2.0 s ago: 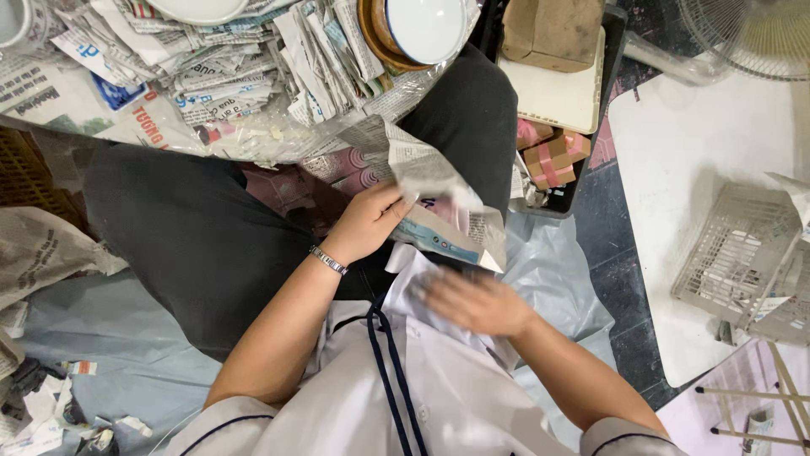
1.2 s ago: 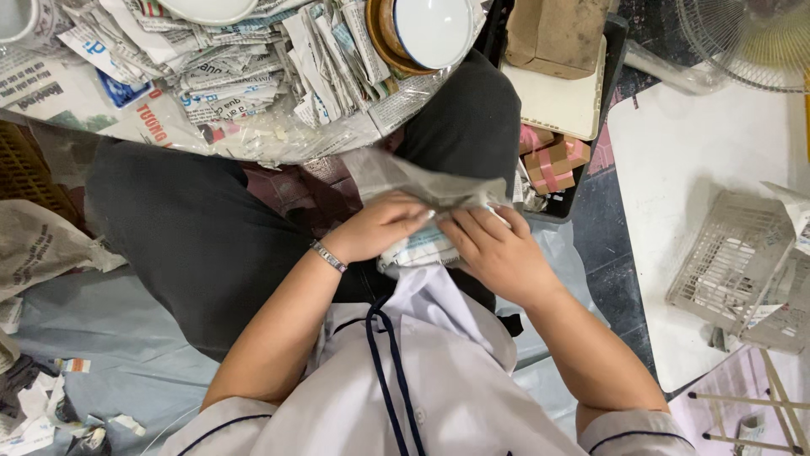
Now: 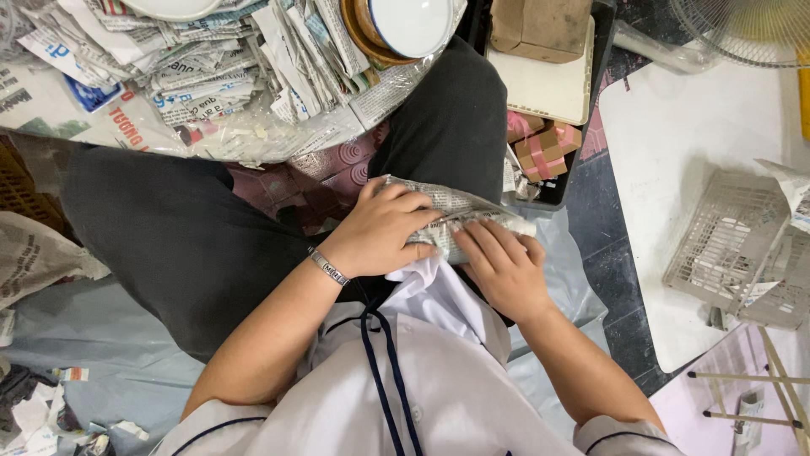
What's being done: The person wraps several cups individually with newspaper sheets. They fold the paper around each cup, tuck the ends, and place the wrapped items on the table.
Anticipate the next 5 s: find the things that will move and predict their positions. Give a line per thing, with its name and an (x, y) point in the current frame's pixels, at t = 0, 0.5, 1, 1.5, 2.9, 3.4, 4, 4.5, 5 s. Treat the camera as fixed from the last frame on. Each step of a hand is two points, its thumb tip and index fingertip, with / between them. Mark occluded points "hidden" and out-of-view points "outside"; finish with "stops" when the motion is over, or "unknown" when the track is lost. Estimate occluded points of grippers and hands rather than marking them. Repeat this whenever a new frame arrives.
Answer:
newspaper-wrapped cup: (449, 218) (463, 226) (457, 217) (425, 225) (357, 269) (359, 222) (351, 220) (369, 226) (365, 234)
left hand: (435, 254)/(438, 215) (450, 269)/(457, 211) (449, 254)/(462, 191) (422, 214)/(432, 189) (386, 316)/(383, 235) (391, 249)/(339, 193) (366, 236)/(331, 198) (383, 232)/(362, 194) (394, 240)/(387, 202)
right hand: (463, 260)/(457, 228) (464, 259)/(470, 204) (468, 249)/(477, 195) (439, 225)/(445, 200) (378, 312)/(373, 284) (317, 307)/(356, 277) (342, 248)/(358, 229) (362, 261)/(389, 227) (368, 265)/(378, 169)

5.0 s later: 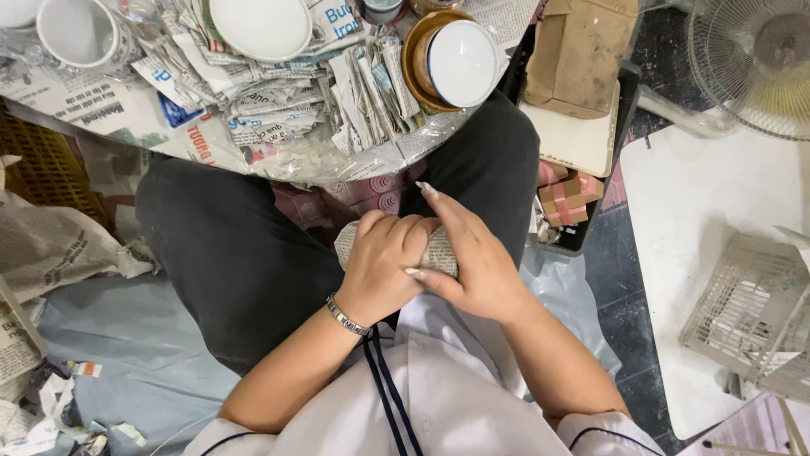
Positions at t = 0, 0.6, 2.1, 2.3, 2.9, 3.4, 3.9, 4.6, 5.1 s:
newspaper-wrapped cup: (411, 248) (471, 226) (477, 237) (473, 236) (475, 237) (467, 255) (477, 256) (487, 246) (487, 254)
left hand: (435, 256)/(434, 220) (510, 258)/(534, 240) (503, 281)/(492, 212) (500, 277)/(492, 216) (499, 248)/(493, 218) (488, 267)/(486, 233) (496, 283)/(510, 242) (491, 252)/(500, 214) (492, 261)/(498, 226)
right hand: (411, 277)/(431, 190) (471, 247)/(491, 210) (499, 288)/(494, 257) (492, 286)/(491, 251) (468, 289)/(475, 176) (468, 265)/(449, 251) (476, 275)/(471, 245) (472, 272)/(469, 249) (471, 261)/(486, 229)

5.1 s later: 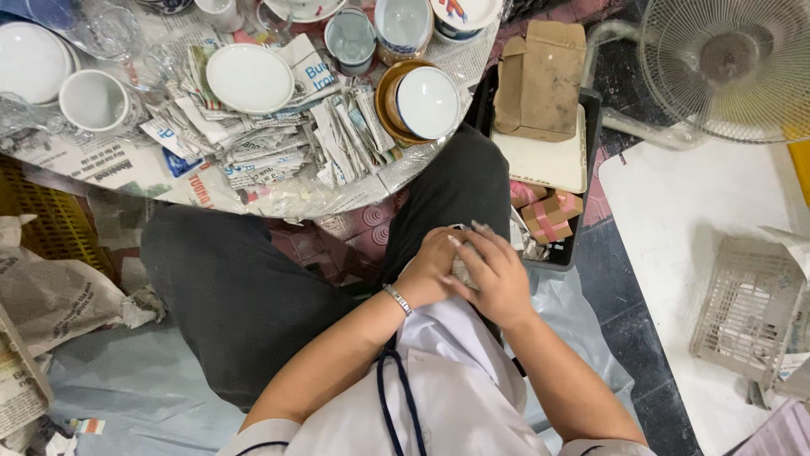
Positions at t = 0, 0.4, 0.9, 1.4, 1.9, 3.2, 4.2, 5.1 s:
newspaper-wrapped cup: (463, 266) (475, 235) (420, 284) (362, 256) (327, 194) outside outside outside
left hand: (470, 273)/(473, 240) (461, 301)/(405, 203) (447, 281)/(421, 250) (392, 271)/(364, 227) (360, 215)/(315, 145) (361, 204)/(366, 186) (369, 220)/(378, 195) (368, 216)/(373, 195)
right hand: (447, 273)/(457, 241) (517, 208)/(491, 196) (444, 232)/(413, 209) (385, 315)/(410, 194) (344, 231)/(329, 143) outside outside outside

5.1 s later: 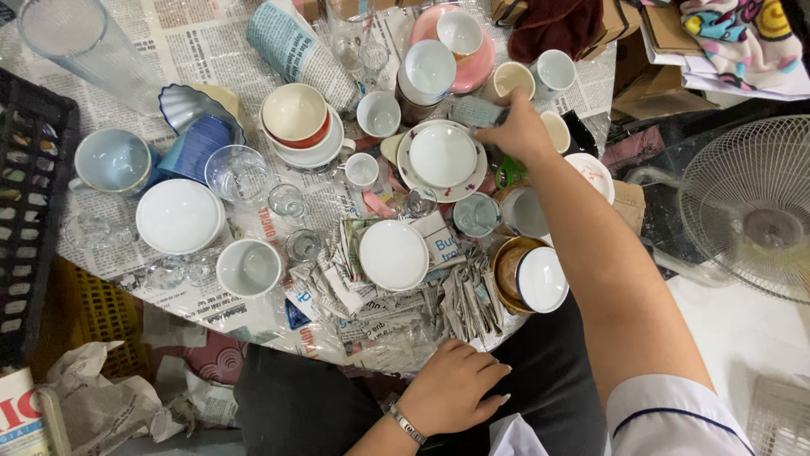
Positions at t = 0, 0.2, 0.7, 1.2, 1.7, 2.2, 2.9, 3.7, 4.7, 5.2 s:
newspaper-wrapped cup: (477, 113) (477, 113) (476, 120) (481, 130) stops
newspaper sheet with blue headline: (438, 241) (438, 241) (438, 241) (438, 241) (438, 241) (438, 241) (430, 256) (455, 373) (454, 415) (467, 408)
left hand: (502, 402)/(503, 376) (502, 403)/(504, 376) (504, 398)/(505, 371) (494, 377)/(489, 358) (392, 340)/(385, 336) (380, 300)/(376, 268) (376, 300)/(366, 282) (432, 385)/(430, 385) (415, 407)/(417, 386) (447, 411)/(435, 411)
right hand: (476, 137)/(505, 102) (476, 139)/(507, 106) (479, 137)/(496, 103) (477, 203)/(473, 171) (496, 333)/(510, 309) (456, 290)/(446, 257) (427, 280)/(447, 249) (486, 360)/(492, 338) (483, 406)/(487, 399) (468, 439)/(510, 376)

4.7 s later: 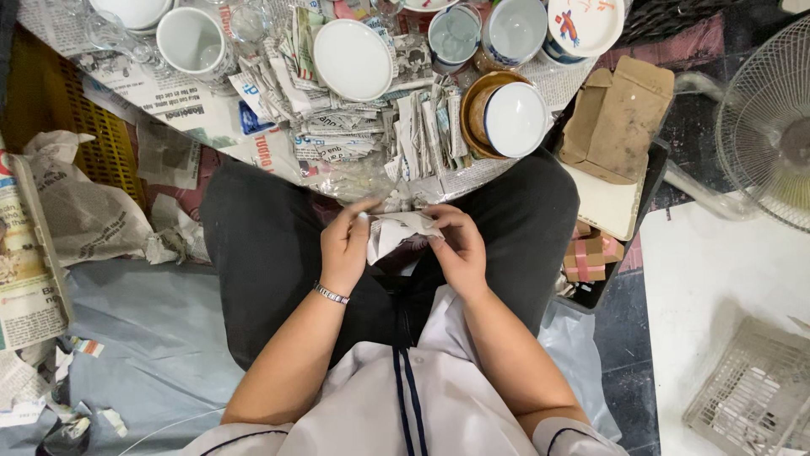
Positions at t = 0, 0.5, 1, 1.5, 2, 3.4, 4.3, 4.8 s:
newspaper sheet with blue headline: (401, 234) (413, 226) (407, 235) (416, 249) (490, 277) (529, 238) (510, 275) (510, 278)
left hand: (365, 217)/(372, 206) (395, 229)/(385, 230) (369, 244)/(381, 241) (363, 226)/(352, 227) (475, 300)/(478, 247) (543, 307)/(572, 268) (473, 269)/(490, 232) (448, 84)/(462, 37)
right hand: (432, 235)/(436, 226) (409, 254)/(459, 199) (425, 237)/(417, 222) (463, 254)/(452, 223) (532, 264)/(520, 267) (456, 280)/(439, 244) (501, 278)/(527, 216) (502, 273)/(527, 221)

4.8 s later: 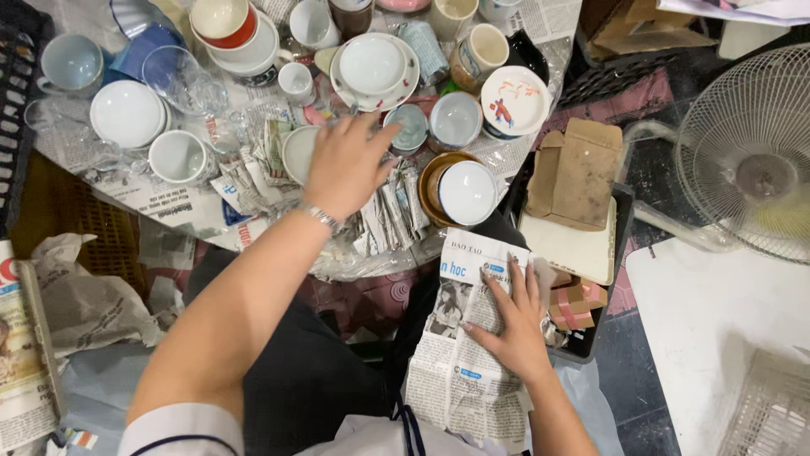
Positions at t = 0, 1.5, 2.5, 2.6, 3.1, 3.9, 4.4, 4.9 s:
newspaper sheet with blue headline: (471, 336) (468, 326) (472, 303) (473, 306) (475, 308) (492, 341) (461, 306) (476, 333)
white ceramic cup: (313, 25) (313, 25) (325, 13) (322, 8) (335, 129) (477, 351) (475, 336) hidden
left hand: (390, 164)/(396, 126) (280, 95)/(258, 99) (330, 26)/(316, 27) (322, 15)/(310, 20) (329, 175)/(317, 190) (460, 366)/(451, 365) (464, 343)/(450, 350) (457, 390)/(468, 370)
right hand: (467, 329)/(484, 277) (468, 325)/(488, 275) (465, 321)/(486, 272) (466, 320)/(487, 271) (472, 311)/(494, 265) (486, 411)/(489, 347) (467, 389)/(471, 349) (493, 362)/(485, 327)

